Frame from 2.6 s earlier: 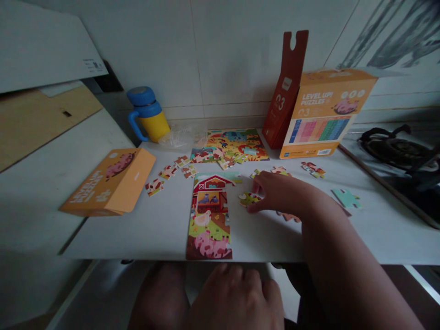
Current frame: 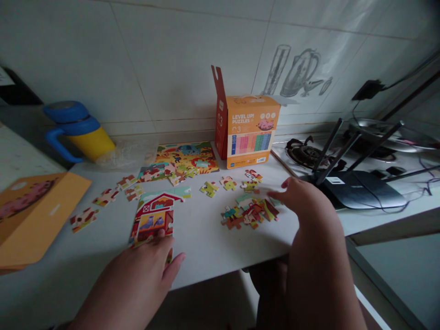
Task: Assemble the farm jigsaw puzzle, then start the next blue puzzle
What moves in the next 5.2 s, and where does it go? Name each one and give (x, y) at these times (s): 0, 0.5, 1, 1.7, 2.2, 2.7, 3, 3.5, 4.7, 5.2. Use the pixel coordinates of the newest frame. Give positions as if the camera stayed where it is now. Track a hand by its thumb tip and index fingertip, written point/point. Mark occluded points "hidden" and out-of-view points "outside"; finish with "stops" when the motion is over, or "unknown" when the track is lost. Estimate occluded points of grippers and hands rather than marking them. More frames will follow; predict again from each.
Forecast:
red barn roof puzzle piece: hidden hidden hidden hidden hidden hidden hidden (257, 207) (270, 222) (291, 215)
left hand: (172, 253)/(170, 253) (171, 255)/(170, 253) (170, 253)/(170, 253) (171, 252)/(170, 251) (170, 252)/(171, 244) (169, 252)/(170, 247) (171, 249)/(170, 244) (170, 256)/(171, 251) (169, 253)/(172, 243) (171, 250)/(175, 235)
right hand: (270, 192)/(281, 189) (269, 199)/(278, 189) (292, 183)/(299, 183) (291, 205)/(295, 207) (332, 225)/(333, 230) (370, 259)/(355, 243) (269, 218)/(270, 208) (249, 212)/(255, 197) (279, 218)/(278, 212) (299, 211)/(297, 205)

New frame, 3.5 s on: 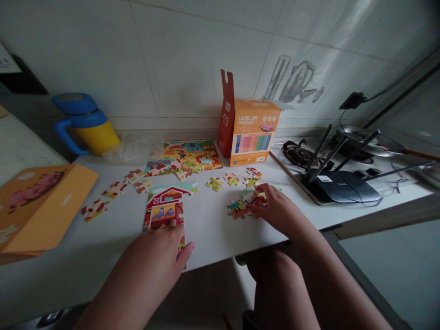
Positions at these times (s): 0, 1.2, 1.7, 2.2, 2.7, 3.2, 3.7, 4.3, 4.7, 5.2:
red barn roof puzzle piece: (259, 200) (270, 213) (289, 207) (199, 181) (187, 197) stops
left hand: (185, 241)/(183, 238) (182, 239)/(182, 232) (184, 237)/(186, 224) (186, 240)/(190, 223) (187, 243)/(188, 224) (188, 244)/(188, 225) (188, 243)/(187, 225) (187, 242)/(187, 225) (189, 248)/(190, 232) (203, 287)/(202, 266)
right hand: (251, 205)/(257, 191) (279, 209)/(277, 205) (296, 202)/(294, 199) (206, 177)/(204, 174) (196, 192)/(195, 191) (193, 197)/(195, 197) (186, 203)/(181, 198) (181, 206)/(185, 196) (232, 204)/(234, 196) (257, 204)/(263, 195)

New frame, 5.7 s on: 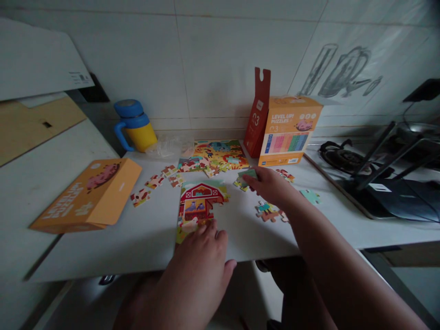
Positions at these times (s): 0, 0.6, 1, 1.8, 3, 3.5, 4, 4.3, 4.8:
teal sky corner puzzle piece: (248, 174) (259, 162) (251, 175) (256, 179) stops
teal puzzle piece with cloud: (233, 160) (233, 160) (233, 160) (236, 166) (228, 185) stops
left hand: (227, 260)/(225, 239) (216, 244)/(215, 223) (221, 231)/(221, 212) (216, 230)/(215, 212) (207, 228)/(209, 220) stops
right hand: (243, 177)/(250, 185) (262, 155)/(260, 162) (252, 171)/(254, 174) (233, 167)/(236, 159) (232, 184)/(233, 185) (230, 174)/(235, 183) (242, 178)/(245, 177) (234, 191)/(233, 184) (261, 182)/(269, 178)

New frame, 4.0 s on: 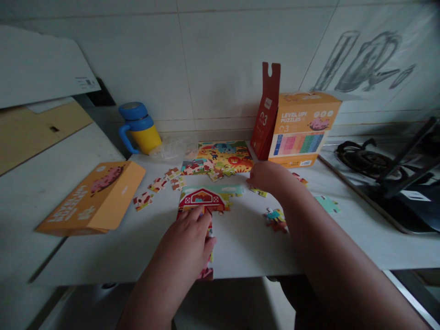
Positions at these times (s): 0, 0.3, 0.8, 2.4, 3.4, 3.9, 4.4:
plain mint green puzzle piece: (328, 204) (328, 204) (328, 204) (328, 204) (294, 192) (243, 183) (252, 189)
right hand: (248, 182)/(251, 181) (239, 196)/(238, 189) (269, 187)/(278, 183) unknown

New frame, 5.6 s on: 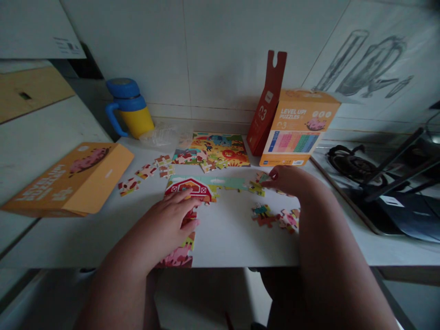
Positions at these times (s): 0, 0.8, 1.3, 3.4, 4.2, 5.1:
teal sky corner puzzle piece: (265, 179) (255, 174) (244, 182) stops
green puzzle piece with animal print: (256, 188) (256, 188) (256, 188) (256, 188) (247, 194) (248, 193)
right hand: (262, 185)/(270, 185) (254, 173)/(254, 176) (250, 178)/(253, 183) (279, 176)/(287, 182) (251, 192)/(252, 193) (254, 202)/(253, 191)

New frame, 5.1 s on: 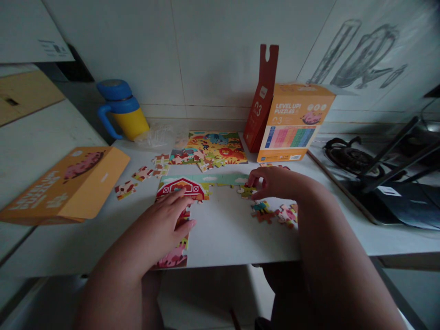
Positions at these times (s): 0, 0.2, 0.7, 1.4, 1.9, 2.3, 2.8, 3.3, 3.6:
red barn door puzzle piece: (287, 171) (287, 171) (287, 171) (287, 171) (287, 173) (282, 167) (198, 204) (190, 206) (190, 207)
left hand: (191, 220)/(194, 203) (191, 219)/(194, 203) (191, 219)/(193, 202) (191, 220)/(193, 202) (190, 220)/(193, 202) (181, 208)/(189, 197) (178, 213)/(181, 201) (180, 215)/(183, 207) (179, 216)/(186, 210)
right hand: (253, 199)/(251, 188) (254, 198)/(250, 188) (255, 191)/(247, 190) (283, 170)/(291, 172) (279, 175)/(290, 174) (273, 162)/(280, 168) (201, 204)/(200, 202) (198, 206)/(199, 202) (199, 207)/(200, 205)

